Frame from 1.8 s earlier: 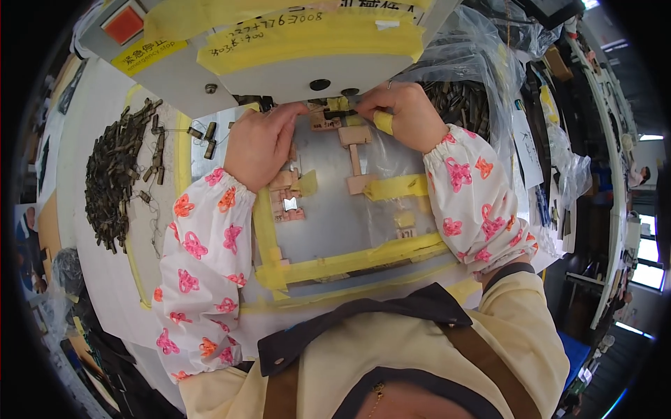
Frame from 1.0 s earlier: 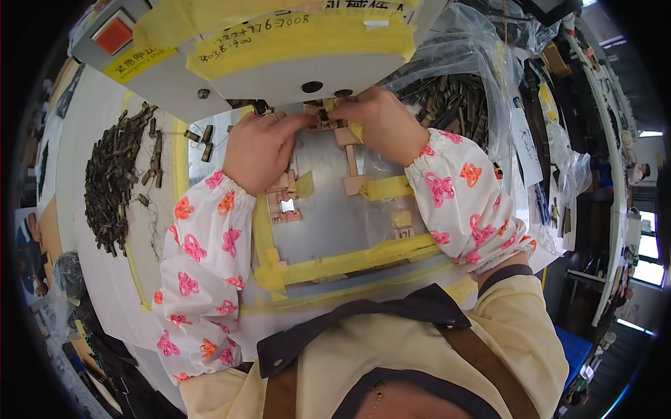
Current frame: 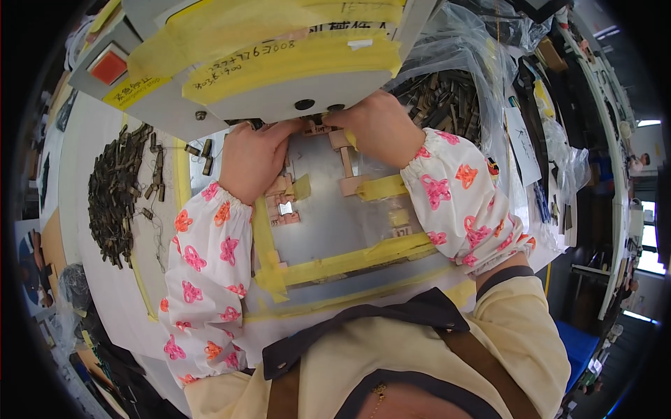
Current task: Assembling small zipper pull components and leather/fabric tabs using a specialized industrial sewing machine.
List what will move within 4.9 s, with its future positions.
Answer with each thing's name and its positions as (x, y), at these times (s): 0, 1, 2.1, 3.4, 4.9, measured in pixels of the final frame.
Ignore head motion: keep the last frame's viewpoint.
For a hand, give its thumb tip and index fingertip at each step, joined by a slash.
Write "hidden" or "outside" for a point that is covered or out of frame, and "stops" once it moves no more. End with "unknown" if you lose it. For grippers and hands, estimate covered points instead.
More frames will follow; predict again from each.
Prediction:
left hand: (279, 135)/(299, 125) (275, 143)/(284, 131) (254, 124)/(261, 113) (288, 139)/(295, 134) (284, 152)/(310, 133)
right hand: (343, 131)/(333, 127) (333, 142)/(322, 128) (375, 123)/(382, 121) (347, 132)/(341, 119) (347, 135)/(332, 132)

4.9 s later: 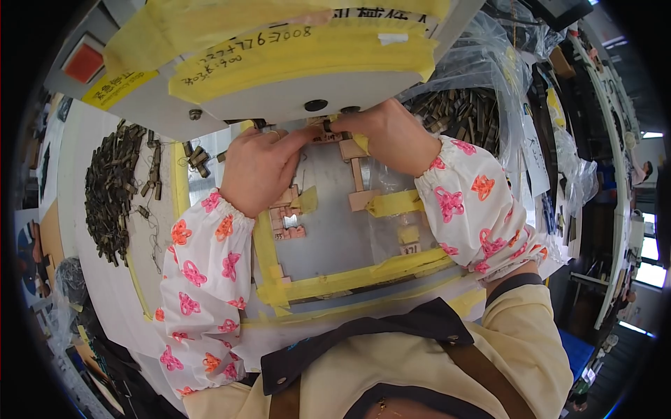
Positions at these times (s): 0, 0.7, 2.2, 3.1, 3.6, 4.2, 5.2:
dark olive fabric pull tab: (327, 126) (324, 118) hidden (232, 141) stops
dark olive fabric pull tab: hidden hidden hidden (337, 131) (323, 137) (336, 127) (329, 129)
left hand: (286, 147)/(315, 128) (286, 137)/(306, 122) (223, 149)/(227, 135) (285, 141)/(300, 127) (307, 141)/(306, 141) (289, 146)/(305, 133) (289, 149)/(320, 131)
right hand: (355, 132)/(339, 128) (357, 125)/(343, 122) (422, 119)/(421, 109) (357, 135)/(353, 128) (356, 145)/(343, 133) (373, 130)/(358, 120) (355, 136)/(339, 130)

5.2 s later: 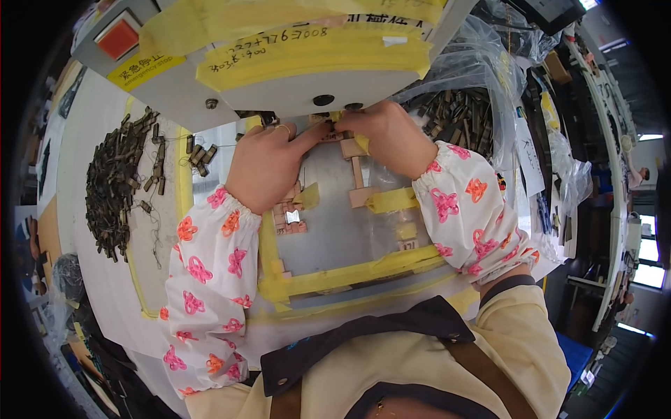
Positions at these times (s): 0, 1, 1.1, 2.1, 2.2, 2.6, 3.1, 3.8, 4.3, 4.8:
dark olive fabric pull tab: (331, 127) (322, 120) (324, 122) hidden hidden hidden (233, 145) stops
dark olive fabric pull tab: hidden hidden hidden hidden hidden (416, 101) (331, 136) (342, 123) (343, 123) (330, 119)
left hand: (292, 147)/(322, 129) (298, 139)/(319, 121) (301, 138)/(319, 121) (279, 128)/(284, 112) (289, 131)/(296, 114) (292, 127)/(296, 118) (301, 132)/(312, 127) (295, 126)/(305, 120) (298, 143)/(322, 126) (287, 139)/(311, 128)
right hand: (356, 135)/(341, 129) (367, 127)/(346, 118) (369, 124)/(347, 117) (441, 109)/(433, 95) (437, 109)/(429, 96) (429, 107)/(426, 103) (352, 137)/(349, 124) (376, 128)/(366, 124) (370, 126)/(359, 119) (361, 128)/(341, 121)

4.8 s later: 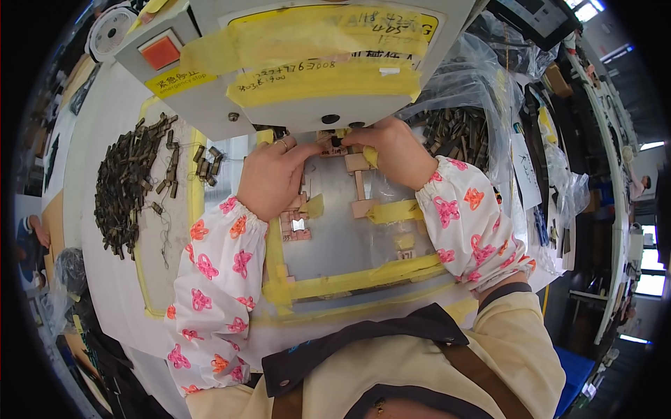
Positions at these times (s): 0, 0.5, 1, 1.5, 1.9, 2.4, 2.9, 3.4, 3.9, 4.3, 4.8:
dark olive fabric pull tab: (337, 141) (339, 143) (334, 153) (328, 144) (331, 148) (332, 133) (295, 141) (255, 153) (255, 153) (255, 153) hidden
dark olive fabric pull tab: hidden hidden hidden hidden hidden hidden hidden (404, 124) (385, 144) (344, 154) (344, 144)
left hand: (296, 158)/(319, 148) (304, 163)/(327, 150) (307, 164)/(323, 145) (304, 157)/(320, 144) (301, 158)/(318, 143) (286, 154)/(295, 137) (282, 155)/(286, 136) (291, 152)/(312, 132) (301, 159)/(315, 144) (320, 156)/(316, 161) (312, 149)/(313, 146)
right hand: (365, 149)/(346, 143) (357, 148)/(345, 143) (362, 156)/(352, 149) (362, 151)/(347, 143) (364, 152)/(347, 144) (365, 151)/(349, 139) (420, 132)/(411, 117) (417, 126)/(414, 119) (407, 143)/(401, 135) (360, 163)/(351, 145) (376, 152)/(362, 145)

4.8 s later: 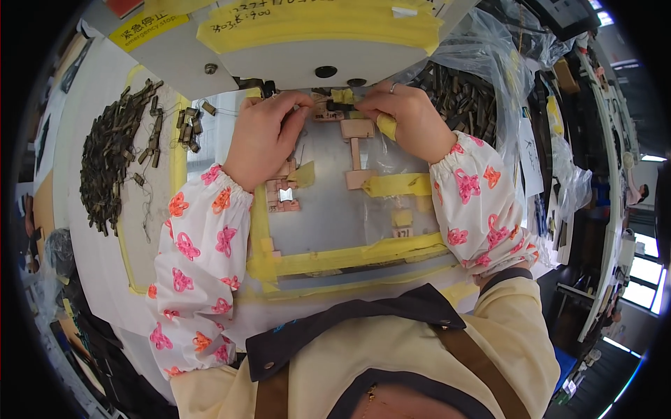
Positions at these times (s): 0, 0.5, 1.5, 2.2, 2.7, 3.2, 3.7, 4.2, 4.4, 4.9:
dark olive fabric pull tab: (341, 106) (340, 104) (333, 104) (330, 106) (328, 97) (325, 93) hidden hidden hidden hidden
left hand: (304, 109)/(306, 107) (300, 115)/(314, 107) (295, 122)/(317, 109) (294, 121)/(321, 106) (283, 116)/(310, 99) (283, 114)/(310, 98) (256, 121)/(275, 103) (288, 114)/(298, 94) (295, 105)/(307, 88) (306, 103)/(303, 96)
right hand: (375, 117)/(361, 107) (375, 110)/(361, 100) (368, 108)/(342, 100) (367, 109)/(341, 103) (368, 104)/(340, 99) (363, 103)/(339, 97) (376, 115)/(364, 103) (414, 103)/(420, 95) (425, 108)/(428, 98) (428, 112)/(430, 103)

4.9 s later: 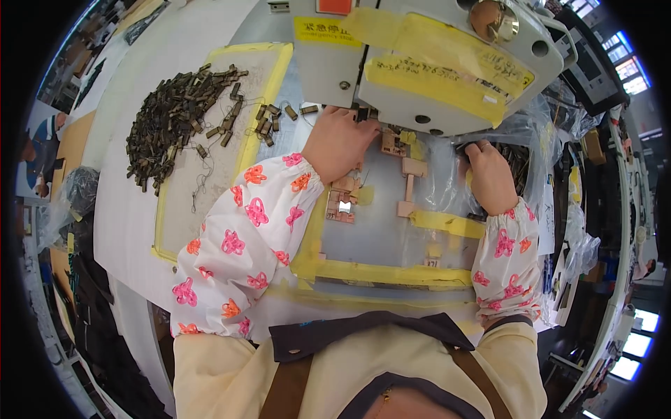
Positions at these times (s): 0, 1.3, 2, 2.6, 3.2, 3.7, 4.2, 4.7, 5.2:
dark olive fabric pull tab: (462, 151) (401, 158) (401, 147) (402, 144) (395, 140) (394, 137) (393, 144) hidden hidden
left hand: (372, 134)/(369, 127) (377, 154)/(386, 150) (362, 134)/(372, 131) (361, 144)/(377, 139) (365, 146)/(385, 141) (362, 145)/(379, 141) (363, 152)/(387, 147) (355, 145)/(377, 138) (352, 143)/(376, 138)
right hand: (467, 164)/(470, 157) (417, 166)/(419, 163) (427, 162)/(423, 151) (426, 155)/(420, 148) (412, 148)/(403, 137) (412, 151)/(401, 143) (409, 155)/(401, 149) (408, 152)/(403, 147) (406, 152)/(395, 145)

